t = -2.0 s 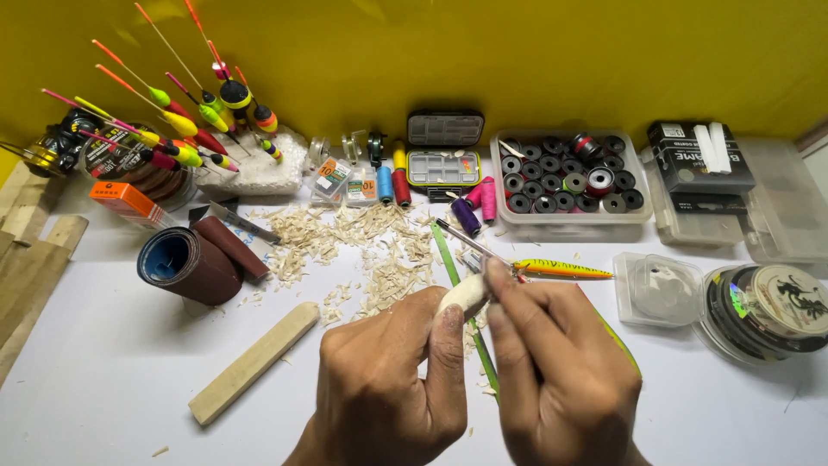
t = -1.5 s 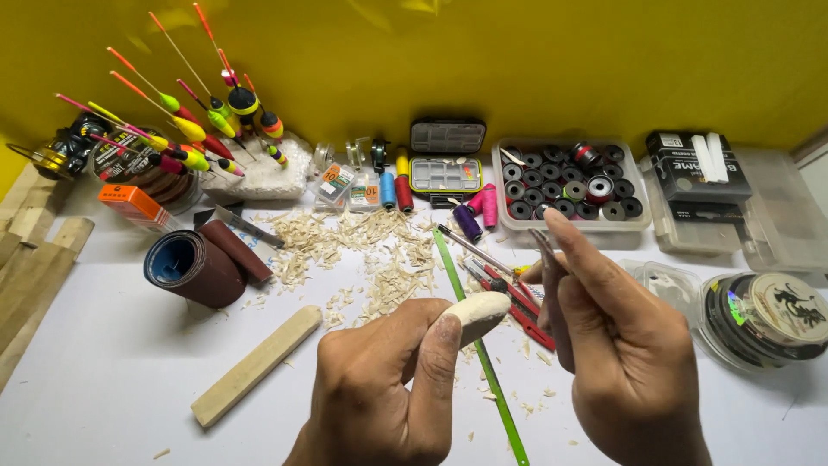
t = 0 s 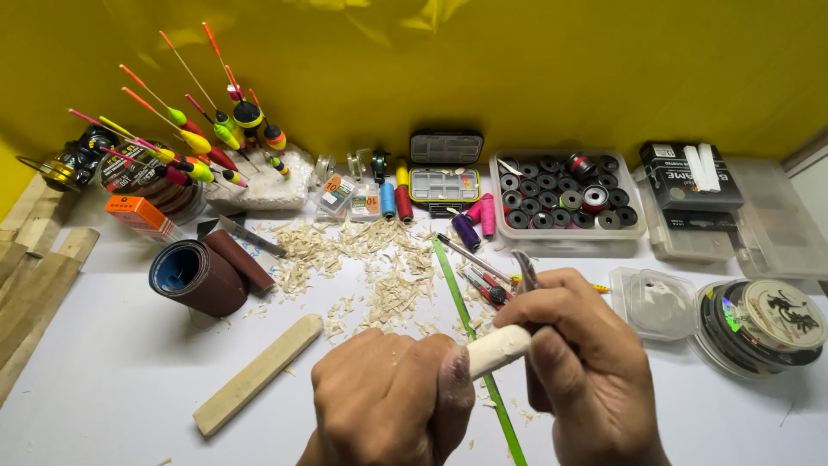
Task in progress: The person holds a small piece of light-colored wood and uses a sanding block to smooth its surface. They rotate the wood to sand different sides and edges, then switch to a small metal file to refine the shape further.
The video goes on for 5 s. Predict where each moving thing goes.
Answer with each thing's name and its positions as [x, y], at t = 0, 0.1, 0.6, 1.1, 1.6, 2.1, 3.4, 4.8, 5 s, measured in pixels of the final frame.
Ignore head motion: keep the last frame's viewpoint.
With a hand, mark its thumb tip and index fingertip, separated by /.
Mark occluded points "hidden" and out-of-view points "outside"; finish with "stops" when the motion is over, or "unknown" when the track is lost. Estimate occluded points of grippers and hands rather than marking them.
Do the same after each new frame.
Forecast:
small carved light wood piece: [489, 353] [498, 354] [484, 354] [466, 339] [448, 342] [440, 352] [450, 364] [466, 381] [459, 365]
folded dark red sandpaper piece: [527, 278] [509, 287] [521, 275] [536, 275] [529, 338] [511, 364] [510, 355] [522, 368] [528, 364]
left hand: [458, 358]/[457, 362] [483, 377]/[463, 373] [451, 361]/[449, 358] [424, 322]/[415, 374] [399, 306]/[387, 374] [399, 309]/[381, 377] [431, 320]/[409, 370] [449, 323]/[430, 374] [434, 314]/[414, 372]
right hand: [545, 338]/[497, 329] [499, 371]/[490, 342] [532, 311]/[507, 339] [531, 311]/[505, 312] [500, 358]/[510, 307] [496, 379]/[485, 336] [497, 384]/[472, 339] [488, 393]/[468, 352] [508, 392]/[478, 352]

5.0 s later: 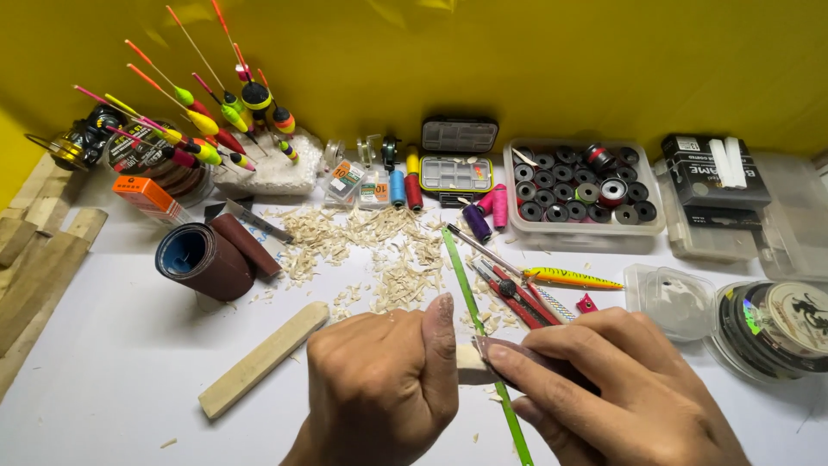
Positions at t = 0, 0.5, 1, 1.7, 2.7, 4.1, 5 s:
small carved light wood piece: [470, 362] [484, 390] [471, 364] [493, 393] [489, 395] [463, 370] [482, 395]
left hand: [445, 308]/[422, 367] [465, 322]/[445, 375] [444, 309]/[425, 368] [474, 320]/[451, 376] [471, 319]/[446, 382] [432, 301]/[405, 378] [466, 315]/[440, 379]
right hand: [521, 392]/[490, 349] [504, 399]/[484, 360] [524, 390]/[495, 355] [518, 391]/[490, 361] [519, 405]/[491, 363] [540, 401]/[504, 359] [526, 407]/[492, 364]

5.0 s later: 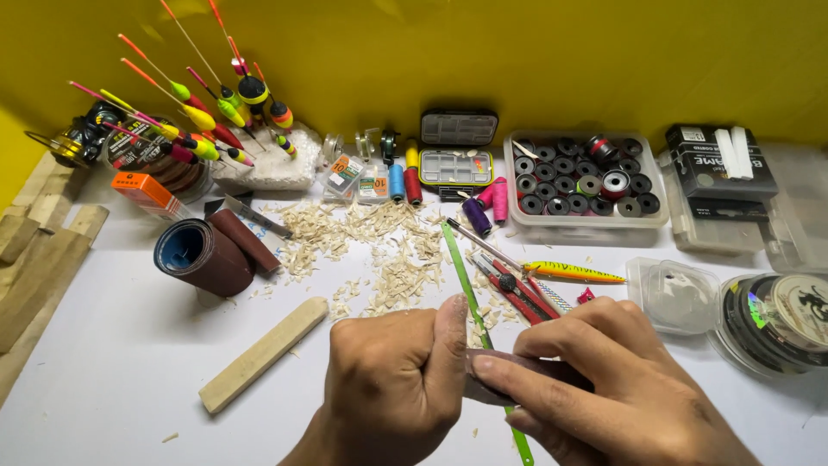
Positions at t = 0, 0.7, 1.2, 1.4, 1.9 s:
small carved light wood piece: [475, 390] [464, 378] [478, 408] [468, 386] [480, 403]
folded dark red sandpaper piece: [537, 368] [556, 375] [541, 385] [567, 390] [540, 382]
left hand: [459, 310]/[434, 374] [447, 304]/[416, 378] [458, 321]/[429, 394] [440, 310]/[409, 386] [465, 316]/[434, 389]
right hand: [520, 402]/[485, 359] [537, 410]/[503, 365] [514, 425]/[489, 379] [546, 429]/[513, 385] [515, 419]/[484, 376]

